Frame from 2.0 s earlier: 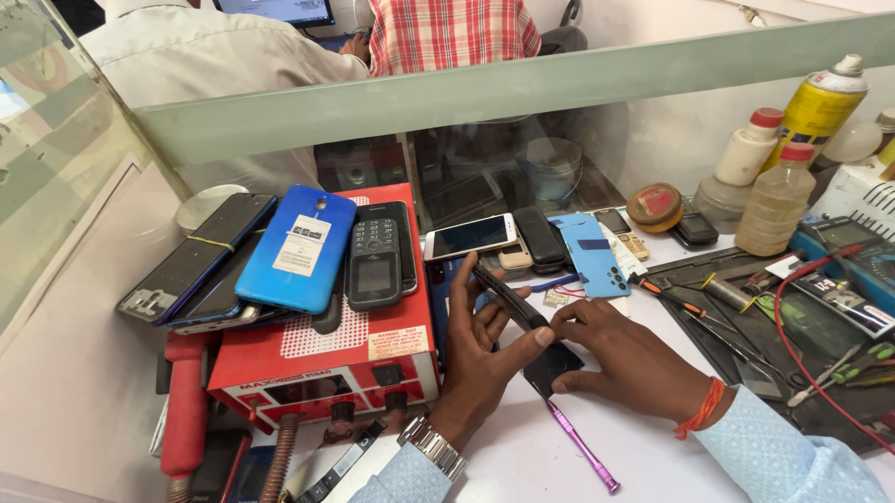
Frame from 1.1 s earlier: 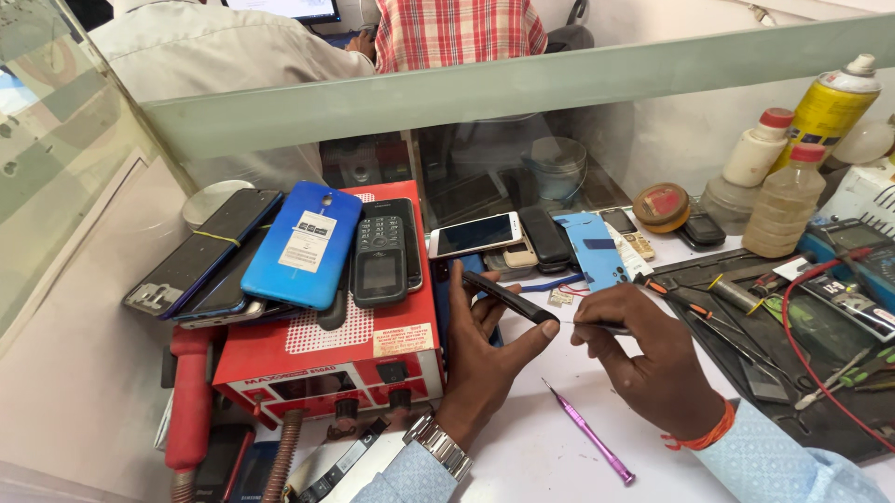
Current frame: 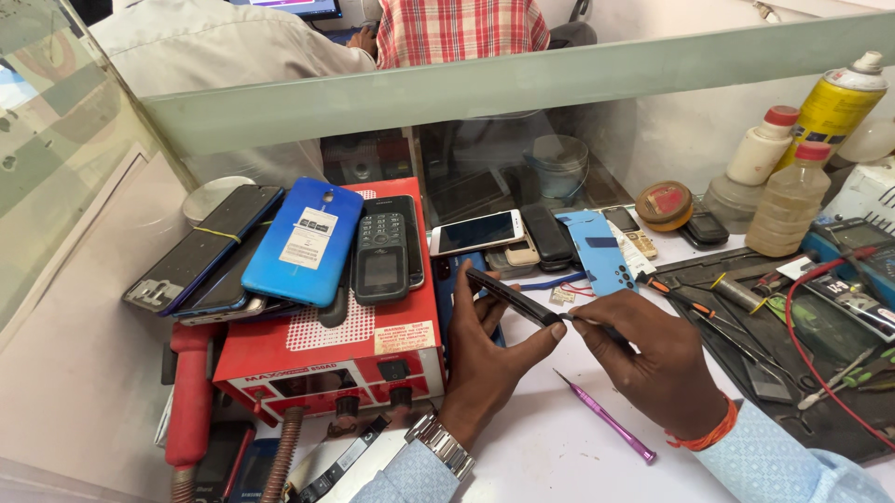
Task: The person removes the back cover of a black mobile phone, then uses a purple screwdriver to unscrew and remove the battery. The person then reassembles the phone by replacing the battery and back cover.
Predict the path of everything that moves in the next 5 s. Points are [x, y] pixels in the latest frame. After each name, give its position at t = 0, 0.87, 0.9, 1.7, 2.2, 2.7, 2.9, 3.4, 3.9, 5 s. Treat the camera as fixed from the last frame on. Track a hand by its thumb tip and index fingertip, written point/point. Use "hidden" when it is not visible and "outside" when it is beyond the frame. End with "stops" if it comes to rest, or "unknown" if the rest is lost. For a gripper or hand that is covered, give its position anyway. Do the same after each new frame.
black keypad phone: [515, 300] [517, 303] [520, 303] [525, 312] [522, 309] [531, 308] [531, 309] [536, 318] [569, 339] [562, 341]
black phone back cover: [517, 298] [520, 299] [522, 298] [528, 306] [524, 303] [535, 304] [535, 304] [540, 312] [579, 322] [578, 330]
left hand: [560, 332]/[469, 259] [564, 333]/[486, 260] [563, 333]/[486, 260] [561, 341]/[476, 261] [563, 343]/[472, 259] [569, 350]/[499, 264] [574, 342]/[485, 256] [580, 363]/[499, 265] [585, 386]/[543, 278] [553, 329]/[518, 287]
right hand: [582, 330]/[582, 313] [579, 342]/[577, 316] [580, 341]/[579, 314] [577, 351]/[567, 315] [572, 352]/[562, 302] [554, 337]/[563, 290] [555, 333]/[568, 284] [564, 335]/[566, 315] [574, 315]/[575, 295] [565, 323]/[565, 306]

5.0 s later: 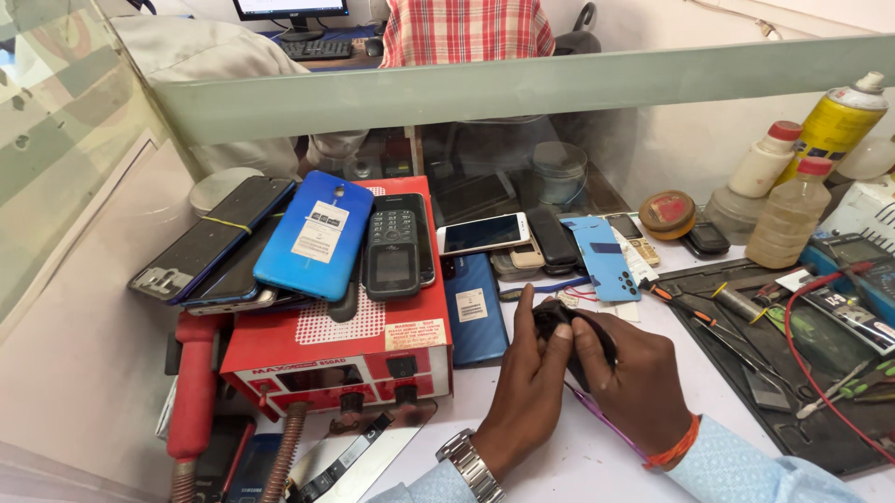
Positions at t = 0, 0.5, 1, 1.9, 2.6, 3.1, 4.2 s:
black keypad phone: [571, 344] [558, 334] [565, 352] [524, 352] [531, 363] [519, 357] [542, 399]
black phone back cover: [587, 333] [589, 341] [596, 328] [600, 321] [598, 357] [610, 328] [601, 383]
thin dark pry card: hidden hidden hidden [628, 298] [592, 318] [609, 307] [594, 355]
left hand: [563, 331]/[527, 289] [550, 329]/[532, 280] [542, 332]/[545, 283] [472, 296]/[527, 294] [490, 293]/[545, 297] [473, 292]/[527, 294] [524, 327]/[537, 310]
right hand: [576, 326]/[574, 308] [569, 338]/[566, 312] [578, 327]/[579, 295] [604, 295]/[613, 277] [582, 326]/[577, 319] [602, 304]/[598, 287] [588, 349]/[590, 361]

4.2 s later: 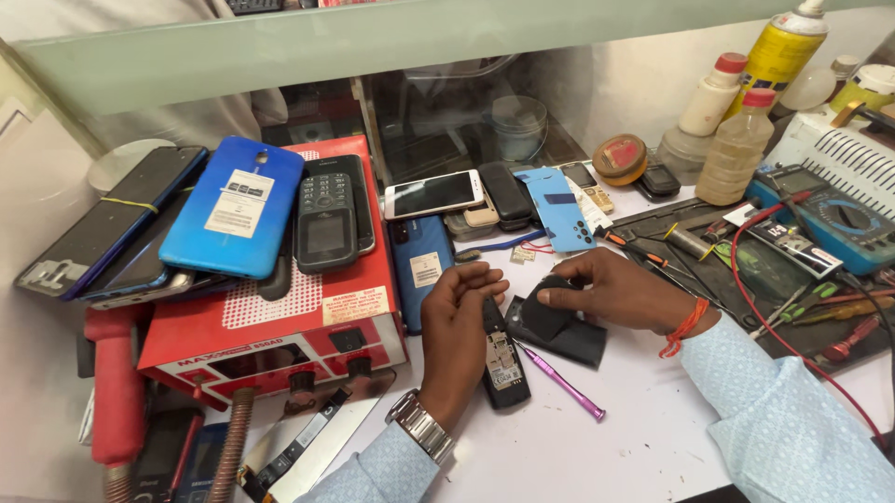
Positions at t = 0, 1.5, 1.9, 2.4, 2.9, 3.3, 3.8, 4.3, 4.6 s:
black keypad phone: [501, 356] [502, 384] stops
thin dark pry card: [548, 307] [568, 277] stops
left hand: [477, 286]/[489, 267] [450, 262]/[484, 282] [443, 263]/[479, 258] [516, 242]/[510, 235] [456, 250]/[480, 265] [441, 248]/[473, 263] [429, 248]/[470, 264] [425, 252]/[463, 258] [424, 253]/[463, 258]
right hand: [543, 301]/[546, 314] [516, 328]/[515, 317] [521, 301]/[523, 288] [520, 317]/[517, 302] [503, 321]/[492, 310] [492, 375]/[474, 321] [513, 404]/[475, 328] [533, 442]/[464, 339] [539, 435]/[468, 341]

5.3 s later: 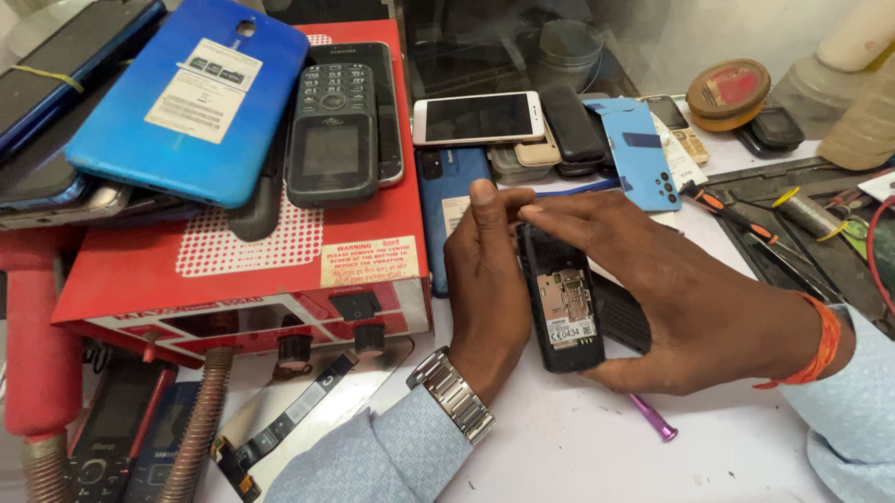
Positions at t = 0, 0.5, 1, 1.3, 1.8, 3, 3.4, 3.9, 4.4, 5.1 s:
black keypad phone: [561, 296] [564, 275] [565, 280] [567, 281] [572, 288] [589, 308] [591, 309] [585, 308] [584, 296] [576, 280]
left hand: [477, 191]/[537, 205] [506, 196]/[582, 230] [503, 192]/[605, 244] [511, 193]/[612, 245] [517, 197]/[618, 251] [545, 191]/[634, 290] [554, 192]/[623, 282] [560, 192]/[612, 270] [550, 187]/[608, 259] [537, 188]/[608, 229]
right hand: [595, 373]/[536, 212] [579, 355]/[553, 185] [635, 201]/[608, 179] [616, 224]/[602, 185] [626, 228]/[616, 189] [657, 228]/[652, 202] [657, 226]/[651, 202] [647, 231]/[629, 205] [629, 236]/[612, 192] [611, 217]/[589, 185]

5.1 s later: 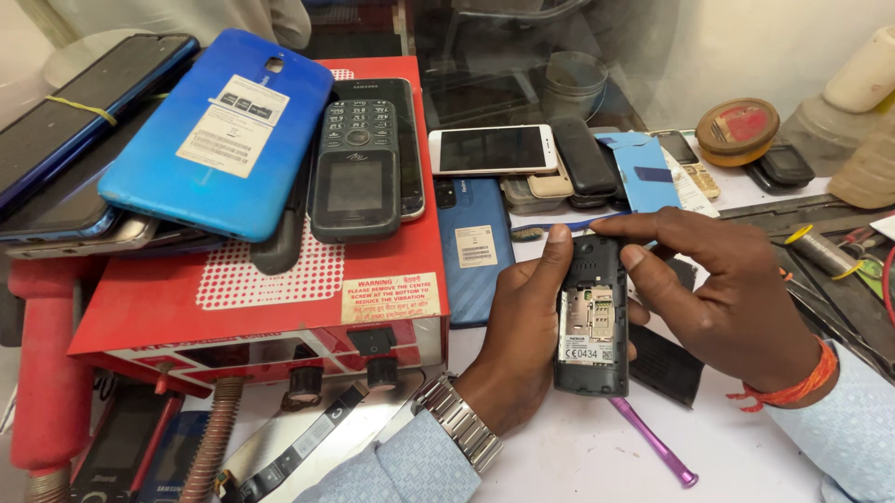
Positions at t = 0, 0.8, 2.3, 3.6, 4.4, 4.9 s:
black keypad phone: [592, 316] [587, 313] [586, 300] [614, 277] [612, 271] [596, 269]
left hand: [555, 223]/[626, 266] [552, 227]/[599, 266] [533, 226]/[583, 260] [547, 220]/[620, 250] [534, 218]/[596, 230] [526, 222]/[565, 201]
right hand: [630, 255]/[607, 222] [619, 259]/[598, 218] [579, 345]/[554, 236] [615, 321]/[573, 229] [595, 309]/[564, 218] [595, 306]/[567, 205]

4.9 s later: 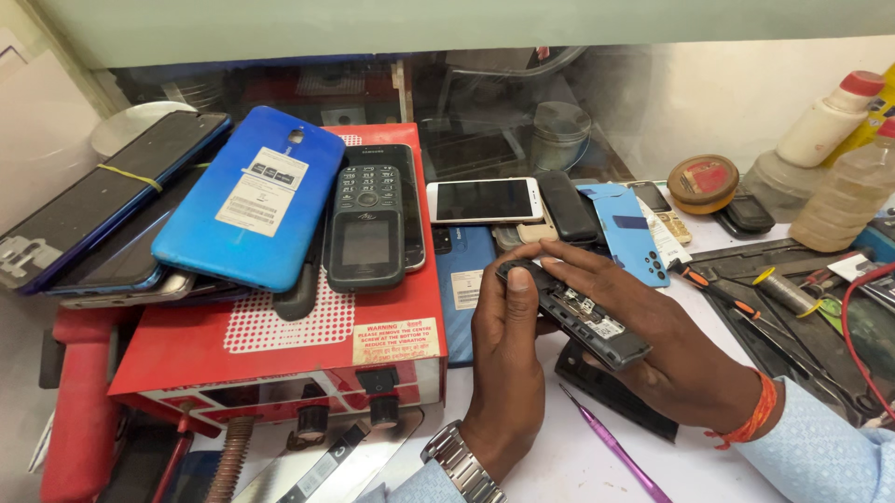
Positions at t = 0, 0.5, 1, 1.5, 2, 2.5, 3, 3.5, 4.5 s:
black keypad phone: [576, 313] [575, 307] [576, 310] [578, 315] [579, 307] [582, 294] [573, 297] stops
left hand: [514, 272]/[548, 252] [537, 288]/[522, 236] [541, 292]/[517, 249] [561, 292]/[522, 276] [582, 294]/[526, 271] [597, 305]/[531, 243] [575, 315]/[516, 233] [565, 308]/[521, 234] [552, 296]/[535, 247]
right hand: [577, 346]/[548, 258] [590, 396]/[569, 262] [602, 377]/[569, 275] [609, 373]/[564, 295] [615, 353]/[584, 339] [616, 342]/[599, 328] [590, 352]/[567, 282] [578, 355]/[567, 275] [586, 362]/[568, 275]

